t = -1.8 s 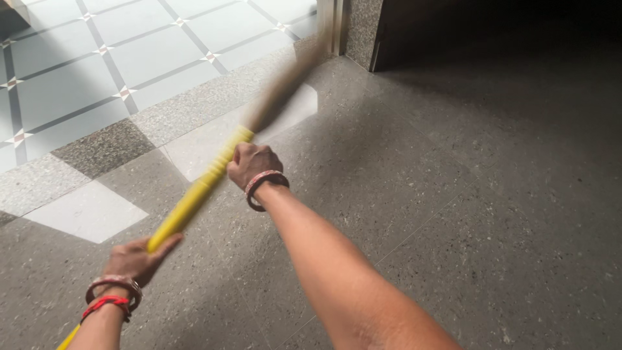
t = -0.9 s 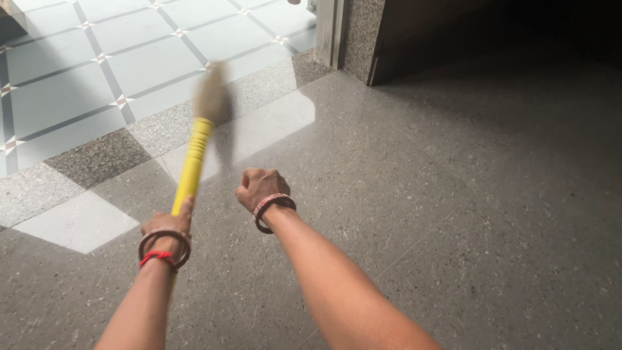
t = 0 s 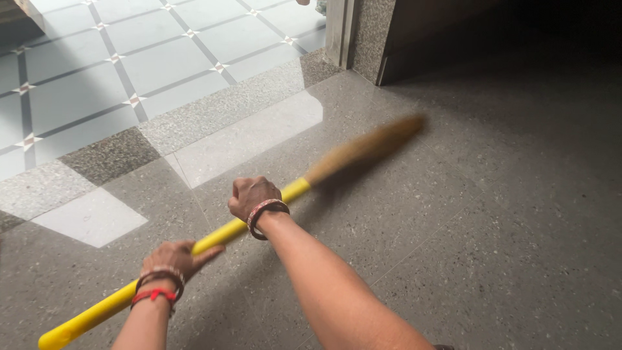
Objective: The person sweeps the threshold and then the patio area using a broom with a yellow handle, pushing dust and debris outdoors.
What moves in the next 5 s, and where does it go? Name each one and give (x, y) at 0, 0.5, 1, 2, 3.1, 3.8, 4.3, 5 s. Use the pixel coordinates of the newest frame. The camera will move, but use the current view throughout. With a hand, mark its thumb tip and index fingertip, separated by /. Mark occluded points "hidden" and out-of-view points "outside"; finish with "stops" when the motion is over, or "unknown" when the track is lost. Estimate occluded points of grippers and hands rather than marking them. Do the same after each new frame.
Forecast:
grass broom with yellow handle: (280, 197) (167, 142) (261, 174) (227, 155) (264, 144) (150, 171) (162, 218) (277, 145)
left hand: (221, 253)/(197, 257) (166, 205)/(146, 229) (214, 228)/(194, 227) (198, 216)/(186, 214) (218, 252)/(216, 256) (183, 230)/(203, 248) (189, 234)/(205, 255) (195, 238)/(208, 261)
right hand: (236, 198)/(238, 198) (244, 197)/(247, 198) (232, 210)/(236, 209) (256, 210)/(260, 211) (257, 206)/(257, 234) (215, 225)/(234, 244) (263, 240)/(281, 224) (264, 203)/(257, 232)

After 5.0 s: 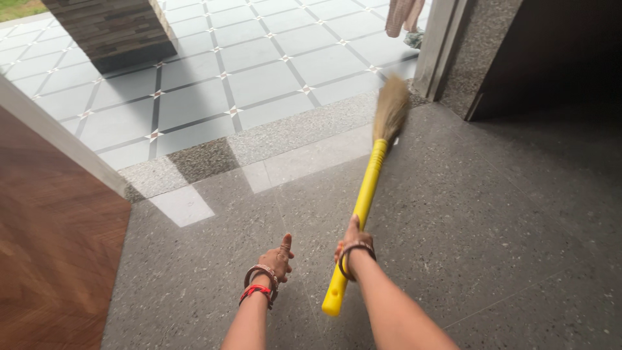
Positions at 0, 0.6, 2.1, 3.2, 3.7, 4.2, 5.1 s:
grass broom with yellow handle: (376, 159) (283, 161) (304, 136) (367, 103) (346, 131) (348, 201) (349, 193)
left hand: (288, 233)/(292, 256) (285, 242)/(277, 261) (281, 219)/(254, 209) (384, 180)/(369, 177) (321, 183)/(298, 195) (305, 219)/(285, 218) (299, 213)/(280, 213)
right hand: (355, 213)/(344, 239) (316, 221)/(326, 239) (350, 171)/(373, 169) (378, 194)/(375, 212) (369, 143)/(375, 158) (361, 160)/(365, 164) (363, 165)/(368, 168)

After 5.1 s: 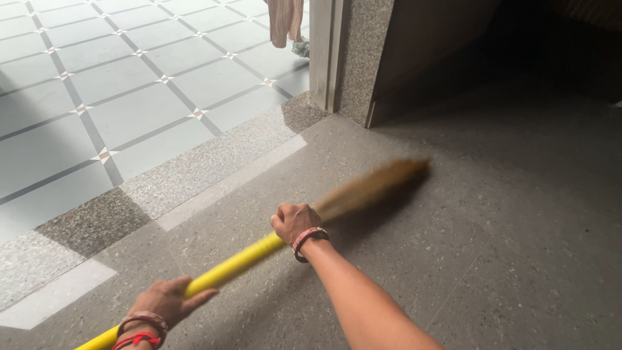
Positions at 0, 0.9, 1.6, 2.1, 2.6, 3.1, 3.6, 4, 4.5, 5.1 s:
grass broom with yellow handle: (267, 245) (290, 275) (199, 186) (271, 229) (260, 197) (185, 190) (262, 176) (221, 184) (270, 168) (206, 171)
left hand: (212, 292)/(188, 296) (235, 300)/(208, 300) (193, 230)/(178, 267) (215, 286)/(194, 292) (237, 240)/(209, 255) (181, 231)/(155, 259) (243, 219)/(225, 246) (223, 218)/(221, 250) (261, 212)/(247, 239) (219, 218)/(208, 248)
right hand: (275, 216)/(281, 217) (276, 225)/(281, 226) (285, 227)/(289, 228) (278, 228)/(282, 230) (281, 230)/(286, 229) (282, 225)/(287, 226) (276, 229)/(281, 228) (281, 231)/(285, 230) (274, 227)/(280, 227) (279, 226)/(285, 227)

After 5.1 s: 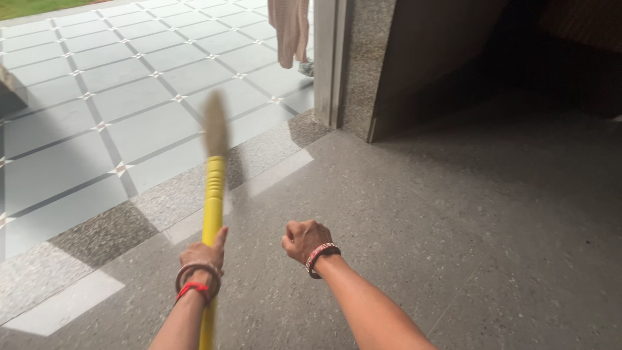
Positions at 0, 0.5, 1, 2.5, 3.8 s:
grass broom with yellow handle: (215, 181) (237, 223) (225, 222) (233, 226) (370, 200)
left hand: (226, 229)/(214, 259) (216, 282)/(199, 285) (206, 284)/(183, 294) (200, 271)/(168, 289) (326, 242)/(292, 247)
right hand: (286, 238)/(292, 238) (274, 243)/(280, 241) (271, 245)/(278, 245) (268, 230)/(274, 229) (341, 233)/(343, 230)

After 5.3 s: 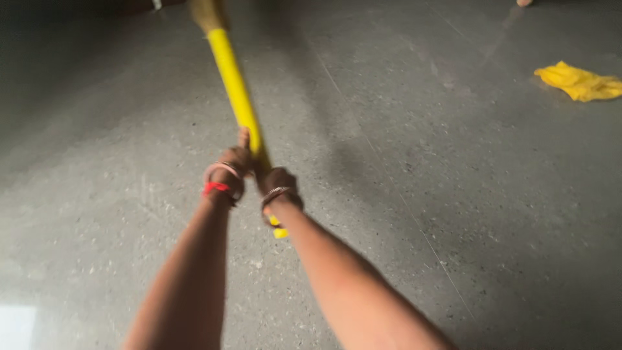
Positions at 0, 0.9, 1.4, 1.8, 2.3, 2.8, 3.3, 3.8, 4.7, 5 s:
grass broom with yellow handle: (224, 56) (312, 85) (225, 86) (176, 103) (132, 143) (97, 185) (198, 123) (202, 123) (195, 102) (299, 69)
left hand: (243, 127)/(247, 155) (228, 225)/(209, 194) (233, 225)/(211, 178) (237, 223)/(198, 171) (225, 228)/(181, 178) (194, 220)/(154, 178) (199, 207)/(173, 177) (204, 228)/(176, 204) (232, 185)/(207, 153) (249, 163)/(222, 140)
right hand: (251, 159)/(268, 182) (296, 166)/(304, 166) (257, 156)/(265, 152) (248, 169)/(253, 161) (253, 187)/(249, 174) (252, 188)/(241, 180) (306, 178)/(304, 162) (262, 204)/(267, 198) (288, 179)/(290, 167) (334, 165)/(340, 158)

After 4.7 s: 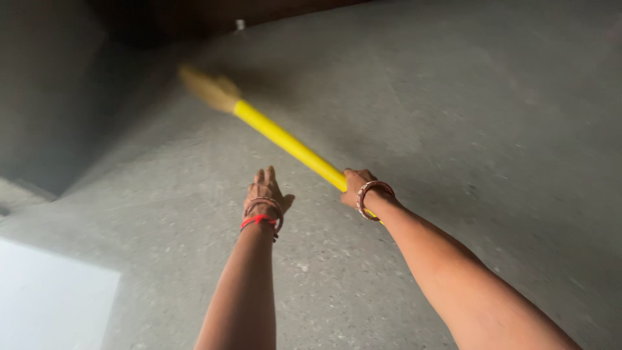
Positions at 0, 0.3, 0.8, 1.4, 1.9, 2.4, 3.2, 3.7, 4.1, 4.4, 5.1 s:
grass broom with yellow handle: (259, 122) (358, 85) (361, 87) (258, 124) (242, 141) (363, 96) (324, 127) (229, 180) (175, 228) (151, 240) (140, 256)
left hand: (291, 201)/(268, 170) (307, 179)/(281, 156) (319, 185)/(295, 185) (310, 172)/(299, 188) (296, 177)/(294, 194) (374, 173)/(372, 173) (341, 192)/(336, 207) (285, 225)/(268, 229) (262, 240)/(240, 234) (228, 228)/(195, 257) (214, 248)/(196, 270)
right hand: (348, 196)/(348, 184) (395, 182)/(399, 174) (371, 165)/(378, 164) (321, 200)/(324, 194) (316, 219)/(314, 208) (359, 199)/(372, 200) (332, 219)/(337, 223) (292, 260)/(296, 261) (291, 260)/(294, 256) (266, 268)/(268, 264) (258, 293)/(264, 288)

